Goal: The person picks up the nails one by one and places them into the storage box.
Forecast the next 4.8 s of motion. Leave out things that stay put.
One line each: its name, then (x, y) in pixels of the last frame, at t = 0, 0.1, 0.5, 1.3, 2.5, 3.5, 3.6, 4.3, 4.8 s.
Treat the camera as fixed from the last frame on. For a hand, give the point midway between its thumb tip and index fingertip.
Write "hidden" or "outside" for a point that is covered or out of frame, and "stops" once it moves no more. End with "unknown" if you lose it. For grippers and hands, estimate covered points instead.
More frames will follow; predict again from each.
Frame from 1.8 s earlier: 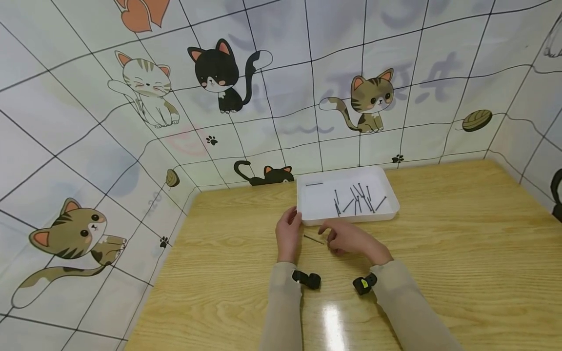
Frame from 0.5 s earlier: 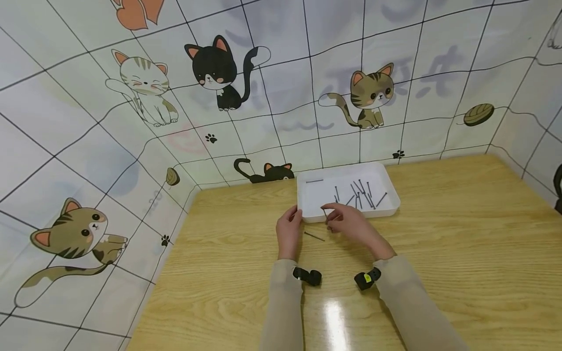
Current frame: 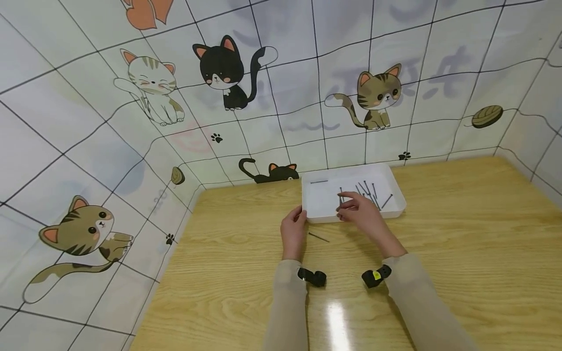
right hand: (342, 201) (341, 197) (341, 185) (337, 184) (339, 187) (340, 190) (339, 196) (329, 220) (325, 226)

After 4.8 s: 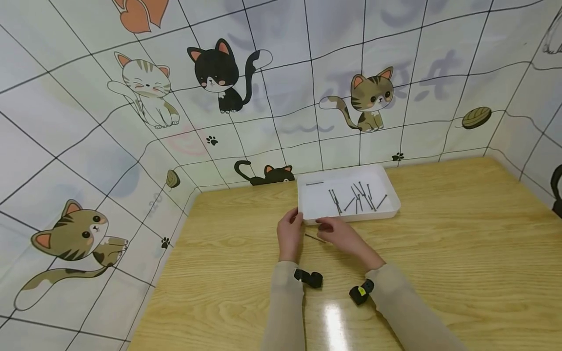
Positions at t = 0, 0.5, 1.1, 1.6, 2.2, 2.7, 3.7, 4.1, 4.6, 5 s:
dark metal nail: (315, 239) (315, 239) (312, 238) (313, 240) (320, 242) (322, 242) (323, 239) (325, 240) (325, 240) (328, 236)
right hand: (320, 227) (320, 233) (321, 240) (322, 242) (336, 247) (329, 240) (327, 241) (330, 242) (331, 244) (332, 238)

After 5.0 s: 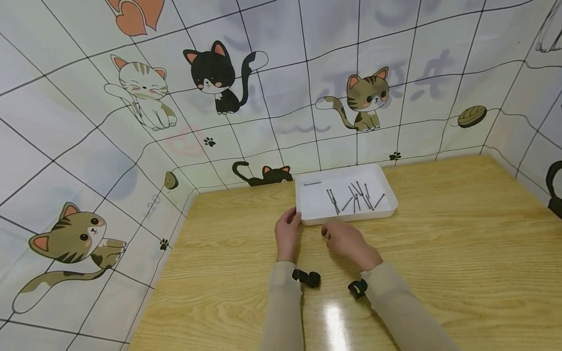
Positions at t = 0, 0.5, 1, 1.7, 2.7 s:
dark metal nail: (326, 236) (326, 227) (322, 216) (318, 202) (312, 216)

